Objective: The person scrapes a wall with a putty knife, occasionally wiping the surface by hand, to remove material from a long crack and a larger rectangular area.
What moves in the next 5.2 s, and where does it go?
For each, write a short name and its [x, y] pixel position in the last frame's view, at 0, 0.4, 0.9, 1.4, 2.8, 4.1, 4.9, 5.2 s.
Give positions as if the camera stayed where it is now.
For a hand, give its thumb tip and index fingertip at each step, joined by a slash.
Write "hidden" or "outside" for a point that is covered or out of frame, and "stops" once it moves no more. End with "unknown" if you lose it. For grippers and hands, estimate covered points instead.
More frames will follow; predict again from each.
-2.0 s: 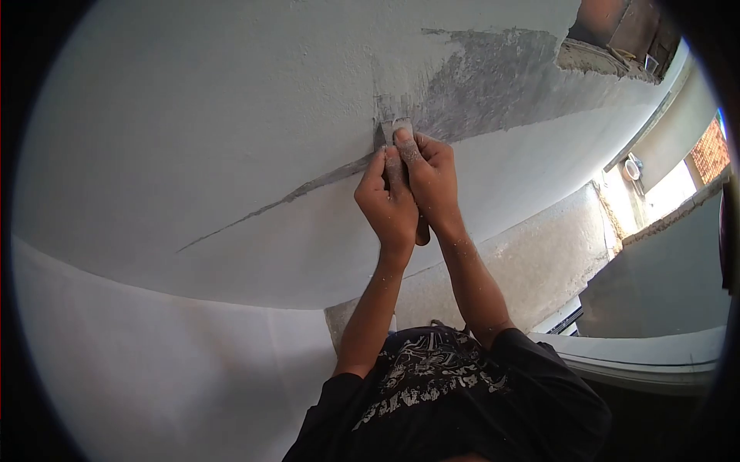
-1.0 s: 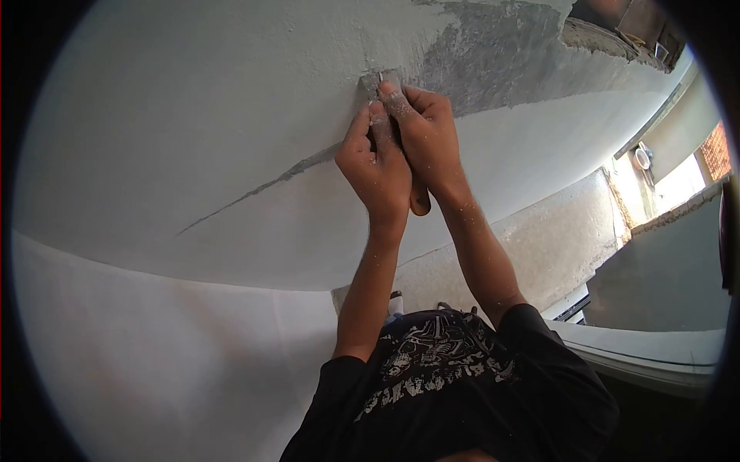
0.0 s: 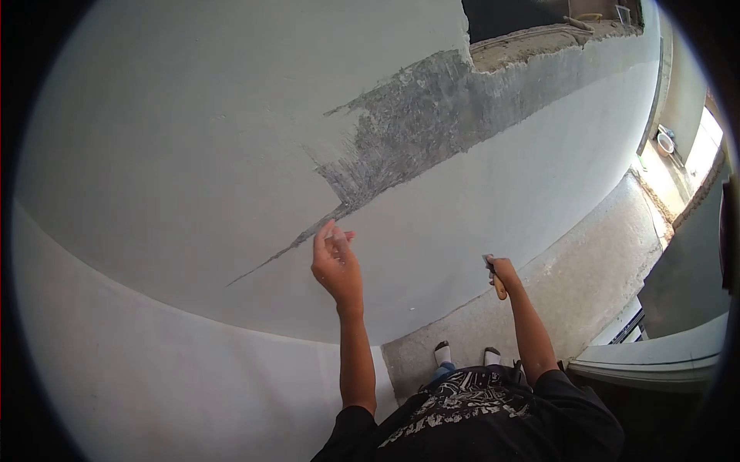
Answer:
putty knife with wooden handle: [495, 277] [542, 360] [549, 333] [397, 228] [371, 218] [365, 204] [362, 199] [363, 198]
left hand: [338, 231]/[335, 223] [478, 234]/[479, 203] [432, 297]/[425, 291] [380, 228]/[386, 211] [363, 205]/[376, 215] [357, 196]/[372, 208] [350, 186]/[364, 198] [349, 182]/[365, 196]
right hand: [488, 256]/[487, 268] [553, 347]/[549, 350] [557, 316]/[555, 318] [398, 229]/[394, 199] [375, 215]/[374, 181] [370, 206]/[370, 172] [364, 197]/[368, 163] [365, 197]/[367, 163]

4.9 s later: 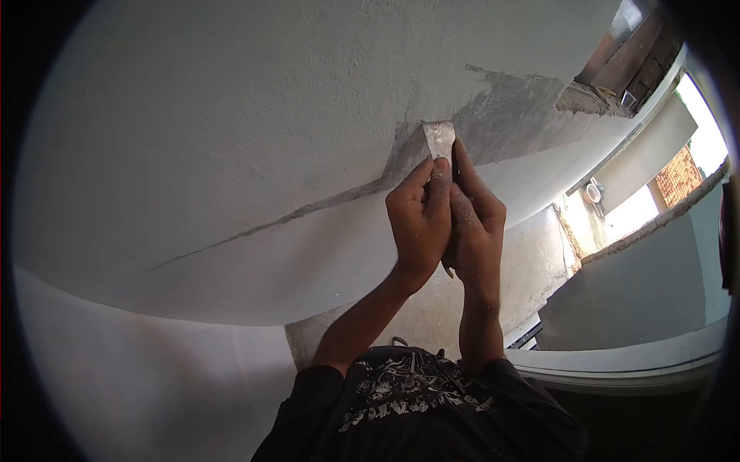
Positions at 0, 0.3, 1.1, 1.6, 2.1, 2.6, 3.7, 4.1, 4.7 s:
putty knife with wooden handle: [445, 189] [448, 189] [441, 194] [463, 234] [503, 228] [424, 205] [426, 207] [433, 192] [424, 220]
left hand: [443, 168]/[449, 190] [442, 163]/[449, 187] [440, 172]/[442, 195] [420, 261]/[397, 244] [434, 286]/[434, 255] [424, 178]/[430, 177] [423, 165]/[433, 171] [432, 156]/[441, 164] [419, 186]/[427, 189]
right hand: [452, 189]/[457, 147] [456, 191]/[461, 147] [449, 193]/[456, 150] [463, 233]/[456, 202] [508, 232]/[504, 197] [422, 211]/[435, 165] [425, 209]/[433, 162] [437, 198]/[446, 146] [425, 218]/[433, 178]

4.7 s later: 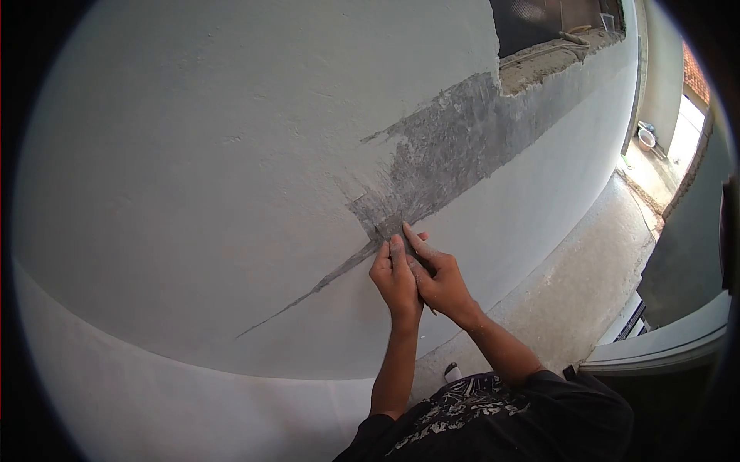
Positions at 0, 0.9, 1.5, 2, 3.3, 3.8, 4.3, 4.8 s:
putty knife with wooden handle: [410, 262] [409, 262] [424, 249] [414, 231] [411, 240] [446, 262] [569, 369] [575, 377]
left hand: [394, 238]/[409, 235] [396, 241]/[411, 238] [411, 226]/[427, 228] [400, 210]/[416, 225] [400, 217]/[415, 220] [406, 241]/[406, 245] [489, 176]/[452, 147] [429, 199]/[397, 171]
right hand: [409, 261]/[408, 225] [411, 263]/[409, 231] [422, 246]/[421, 210] [418, 233]/[413, 199] [418, 244]/[413, 206] [446, 263]/[437, 235] [569, 356]/[569, 361] [575, 374]/[576, 376]

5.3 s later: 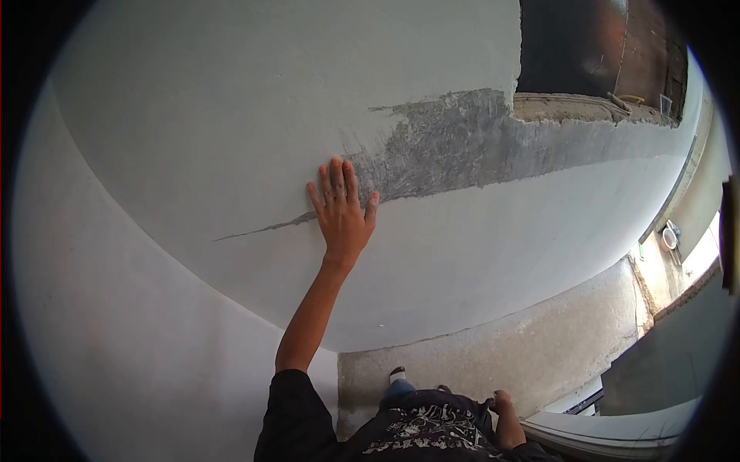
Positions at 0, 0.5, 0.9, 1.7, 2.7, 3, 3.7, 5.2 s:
putty knife with wooden handle: [491, 403] [494, 413] [495, 414] [519, 251] [389, 192] [391, 180] [383, 182] [389, 169]
left hand: [374, 195]/[346, 162] [415, 141]/[380, 99] [434, 219]/[435, 185] [310, 231]/[305, 207] [270, 252]/[283, 239] [267, 251]/[281, 239] [265, 247]/[282, 237] [261, 249]/[279, 240]
right hand: [495, 391]/[496, 392] [497, 397]/[496, 400] [500, 402]/[496, 406] [516, 257]/[523, 242] [385, 208]/[389, 180] [386, 198]/[391, 168] [379, 187]/[390, 156] [385, 180]/[394, 147]

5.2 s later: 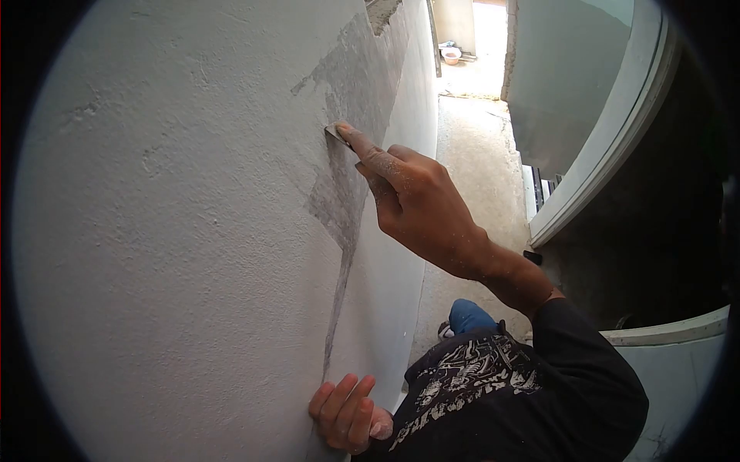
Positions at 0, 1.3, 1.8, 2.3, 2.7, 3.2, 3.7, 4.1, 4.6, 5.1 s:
putty knife with wooden handle: [368, 161] [362, 211] [366, 221] [360, 224] [365, 220] [406, 132] [387, 175] [398, 231] [405, 267] [391, 274]
left hand: [372, 434]/[367, 401] [375, 428]/[368, 395] [375, 429]/[366, 395] [375, 427]/[367, 393] [375, 423]/[366, 391] [378, 405]/[365, 378] [381, 396]/[366, 370] [378, 382]/[362, 364] [404, 342]/[367, 328] [396, 291]/[360, 283]
right hand: [370, 182]/[350, 128] [379, 239]/[333, 177] [383, 252]/[340, 191] [376, 247]/[335, 180] [379, 245]/[339, 187] [408, 130]/[397, 91] [378, 156]/[374, 169] [385, 215]/[381, 221] [395, 257]/[398, 262] [382, 268]/[385, 271]

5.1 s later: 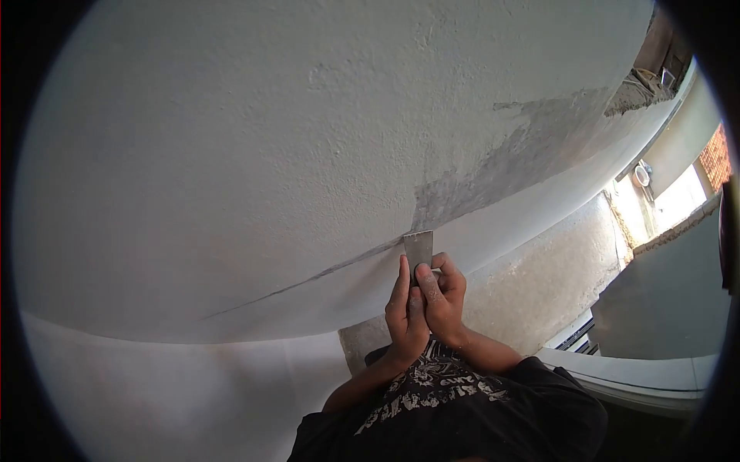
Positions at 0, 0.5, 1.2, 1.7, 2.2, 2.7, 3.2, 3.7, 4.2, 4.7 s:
left hand: [411, 290]/[399, 258] [415, 287]/[398, 253] [416, 276]/[400, 239] [421, 285]/[406, 250] [420, 285]/[405, 250] [419, 289]/[403, 256] [418, 277]/[402, 239] [409, 288]/[397, 257] [415, 286]/[400, 255] [417, 284]/[402, 252]
right hand: [422, 268]/[421, 272] [425, 263]/[429, 275] [427, 248]/[431, 259] [430, 260]/[435, 267] [427, 258]/[428, 268] [422, 264]/[426, 274] [425, 251]/[428, 262] [416, 262]/[417, 276] [420, 258]/[422, 276] [420, 255]/[424, 273]

